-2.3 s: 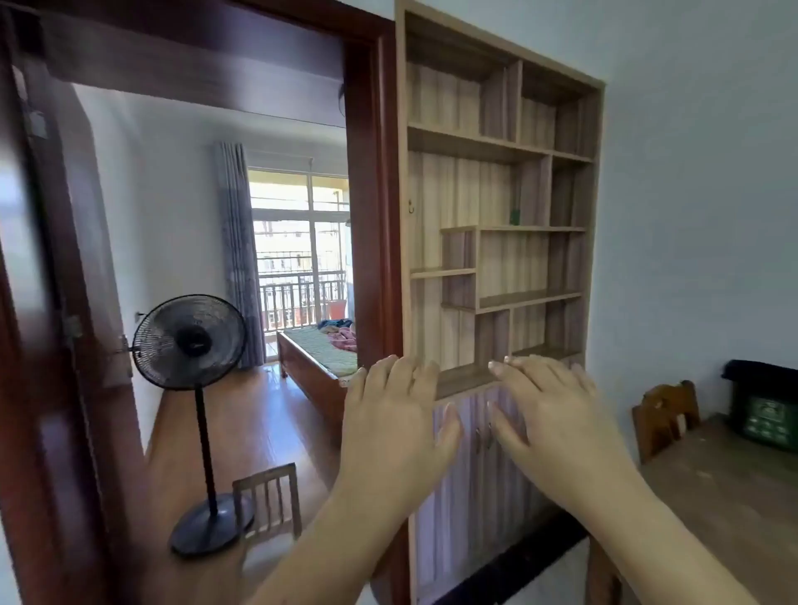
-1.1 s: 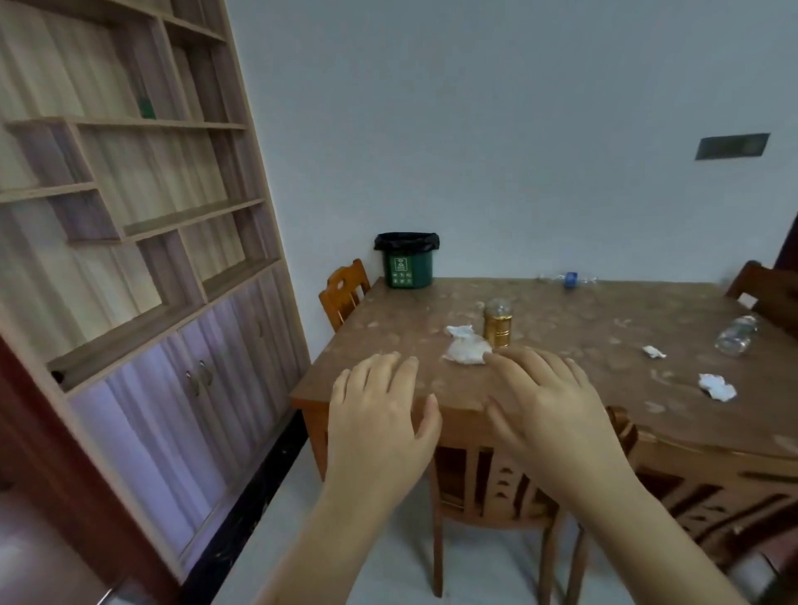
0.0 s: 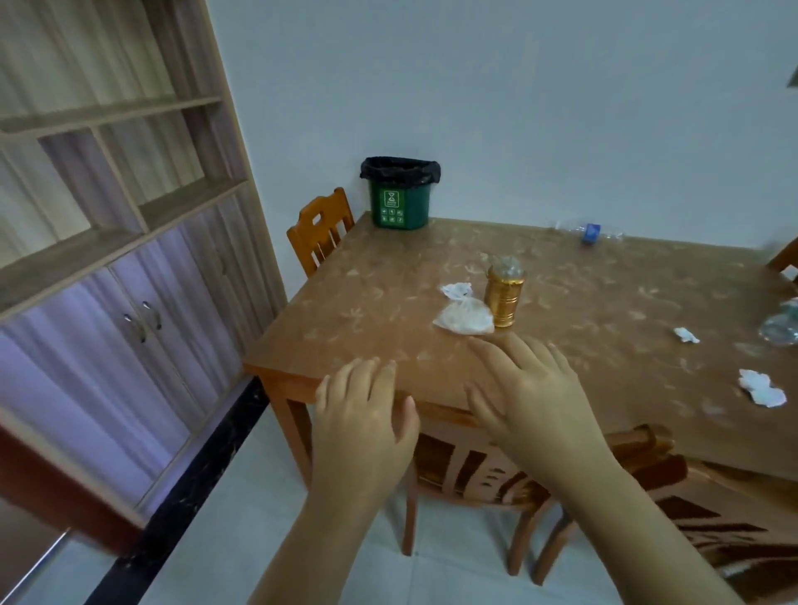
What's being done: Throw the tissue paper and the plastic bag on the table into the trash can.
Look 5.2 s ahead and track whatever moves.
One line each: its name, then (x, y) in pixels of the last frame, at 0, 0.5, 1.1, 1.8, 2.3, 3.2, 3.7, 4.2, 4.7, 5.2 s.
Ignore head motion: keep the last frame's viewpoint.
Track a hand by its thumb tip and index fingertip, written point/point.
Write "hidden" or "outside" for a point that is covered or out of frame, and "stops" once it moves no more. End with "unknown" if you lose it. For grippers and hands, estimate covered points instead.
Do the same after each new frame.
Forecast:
crumpled white tissue: (456, 291) (456, 291) (456, 291) (456, 291) (456, 291) (452, 296) (420, 284) (351, 259) (200, 265) (141, 257)
translucent white plastic bag: (465, 318) (465, 318) (465, 318) (465, 318) (456, 320) (454, 324) (427, 322) (370, 289) (229, 278) (164, 259)
left hand: (408, 397)/(391, 371) (301, 310)/(301, 300) (385, 266)/(388, 260) (430, 268)/(435, 269) (448, 285)/(451, 289) (445, 301)/(445, 300) (412, 287)/(415, 282) (345, 261)/(346, 252) (189, 264)/(194, 261) (133, 262)/(127, 250)
right hand: (475, 381)/(471, 346) (343, 298)/(355, 284) (424, 272)/(433, 261) (454, 288)/(459, 284) (455, 305)/(466, 303) (457, 312)/(463, 312) (441, 311)/(443, 307) (382, 277)/(383, 271) (248, 262)/(246, 260) (182, 246)/(176, 237)

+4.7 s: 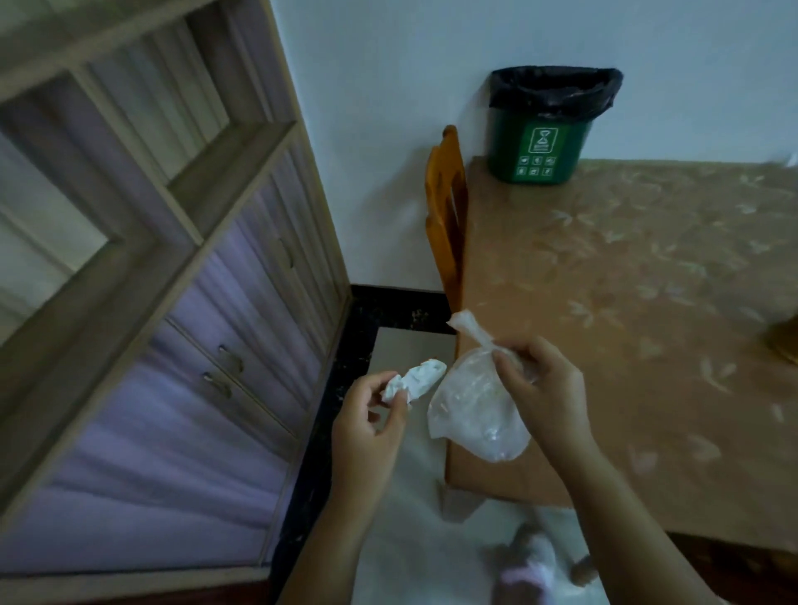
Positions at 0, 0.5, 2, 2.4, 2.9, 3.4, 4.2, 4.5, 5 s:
crumpled white tissue: (415, 380) (280, 362) (394, 87) (439, 58) (490, 28) (506, 14) (536, 77) hidden hidden
translucent white plastic bag: (479, 403) (337, 376) (409, 95) (458, 72) (513, 31) (538, 56) hidden hidden hidden
left hand: (407, 391)/(403, 376) (267, 375)/(258, 362) (385, 86)/(381, 71) (426, 54)/(427, 45) (481, 26)/(479, 12) (498, 8)/(500, 4) (534, 69)/(541, 63) (533, 71)/(542, 74) (508, 105)/(525, 106)
right hand: (498, 357)/(497, 356) (355, 332)/(346, 320) (433, 85)/(431, 71) (482, 60)/(482, 47) (540, 13)/(539, 1) (560, 39)/(561, 32) (542, 87)/(551, 87) (536, 93)/(546, 94) (511, 120)/(531, 123)

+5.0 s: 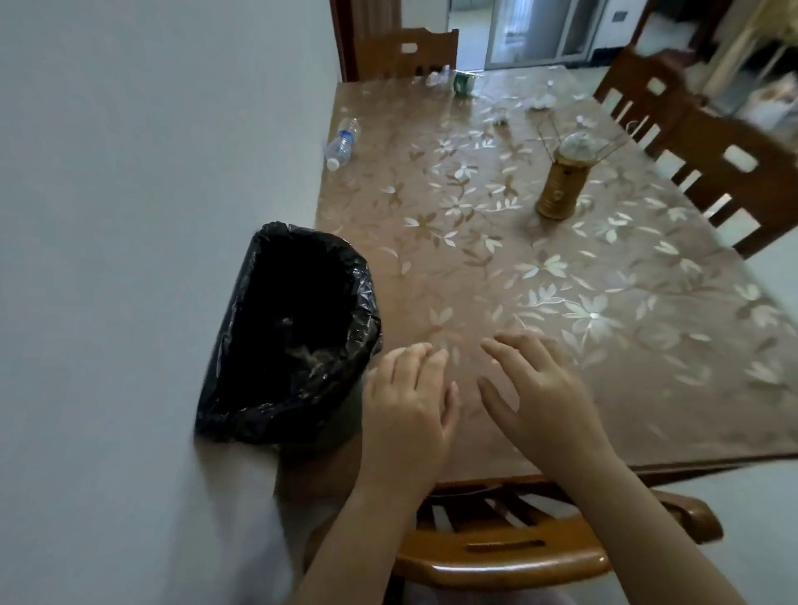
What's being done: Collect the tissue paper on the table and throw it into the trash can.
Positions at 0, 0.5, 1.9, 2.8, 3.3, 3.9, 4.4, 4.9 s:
left hand: (451, 382)/(440, 352) (691, 418)/(683, 381) outside outside outside outside outside/(753, 4) outside
right hand: (482, 379)/(487, 344) (744, 428)/(751, 397) outside outside outside outside outside outside

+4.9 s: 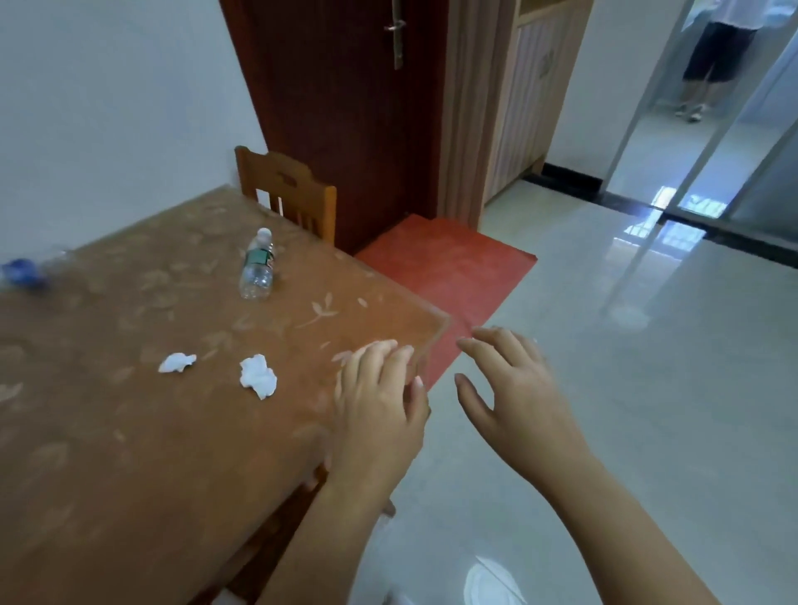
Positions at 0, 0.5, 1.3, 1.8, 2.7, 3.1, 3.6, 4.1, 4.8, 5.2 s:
larger crumpled white tissue: (258, 375) (258, 375) (258, 375) (255, 372) (194, 432) (184, 446) (195, 439) (205, 439) outside outside
small crumpled white tissue: (177, 362) (177, 362) (177, 362) (177, 362) (177, 362) (182, 378) (224, 388) (273, 391) (209, 494) outside
left hand: (411, 375)/(407, 352) (322, 299)/(312, 291) (258, 349)/(237, 344) (260, 373)/(252, 374) (193, 436)/(186, 430) (184, 446)/(175, 440) (193, 440)/(183, 434) (205, 436)/(193, 436) outside unknown
right hand: (464, 369)/(463, 348) (356, 274)/(350, 265) (259, 319)/(249, 311) (245, 347)/(232, 341) (175, 366)/(160, 354) (179, 382)/(170, 378) (222, 391)/(217, 388) (271, 396)/(273, 387) (203, 509)/(188, 505) outside

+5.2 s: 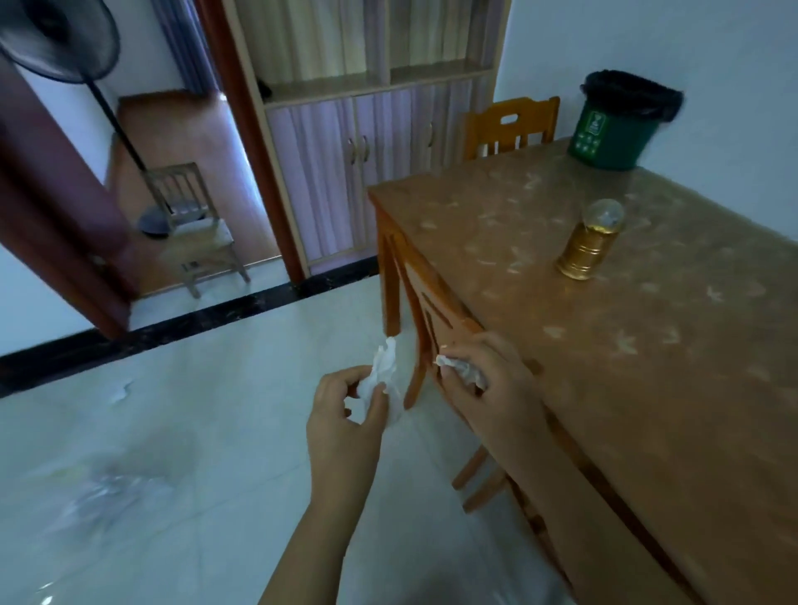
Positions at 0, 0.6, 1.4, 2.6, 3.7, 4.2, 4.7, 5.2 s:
larger crumpled white tissue: (382, 380) (216, 279) (273, 129) (383, 58) (506, 47) (560, 52) (596, 61) hidden
small crumpled white tissue: (461, 369) (284, 246) (309, 126) (400, 70) (516, 57) (564, 70) (586, 68) (598, 72)
left hand: (383, 385)/(378, 371) (222, 285)/(214, 271) (274, 136)/(270, 125) (383, 61)/(383, 54) (506, 54)/(506, 42) (560, 58)/(563, 45) (595, 62)/(602, 58) (602, 64)/(612, 71)
right hand: (445, 361)/(444, 354) (262, 233)/(271, 236) (299, 117)/(300, 120) (396, 60)/(399, 62) (513, 53)/(517, 47) (564, 64)/(567, 60) (588, 59)/(591, 61) (600, 63)/(604, 65)

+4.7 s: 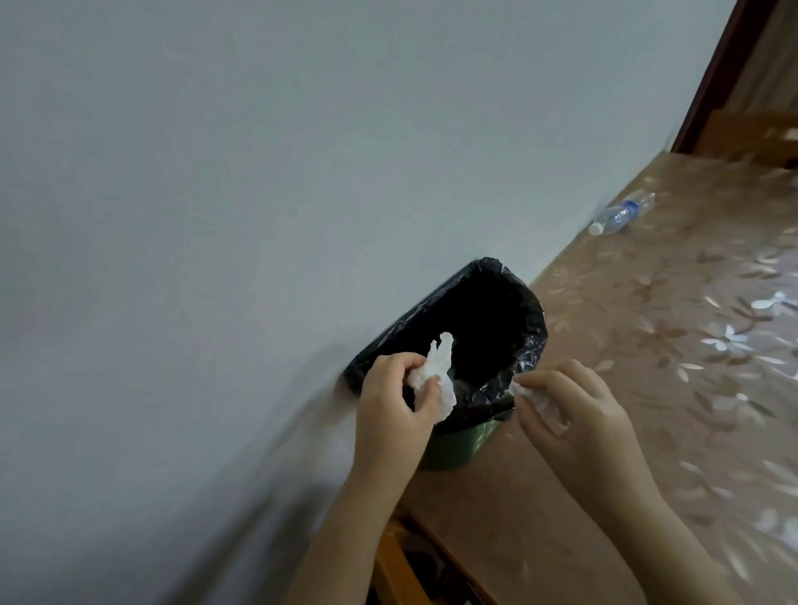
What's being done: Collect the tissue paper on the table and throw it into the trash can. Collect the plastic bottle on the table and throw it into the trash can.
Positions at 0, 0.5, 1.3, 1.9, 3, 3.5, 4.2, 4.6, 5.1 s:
small crumpled white tissue: (534, 400) (485, 370) hidden hidden hidden hidden hidden hidden hidden
left hand: (434, 377)/(428, 360) (414, 363)/(408, 345) (411, 387)/(417, 365) (592, 520)/(619, 487) unknown
right hand: (518, 394)/(516, 385) (474, 365)/(472, 357) (457, 368)/(465, 353) (657, 563)/(688, 541) unknown

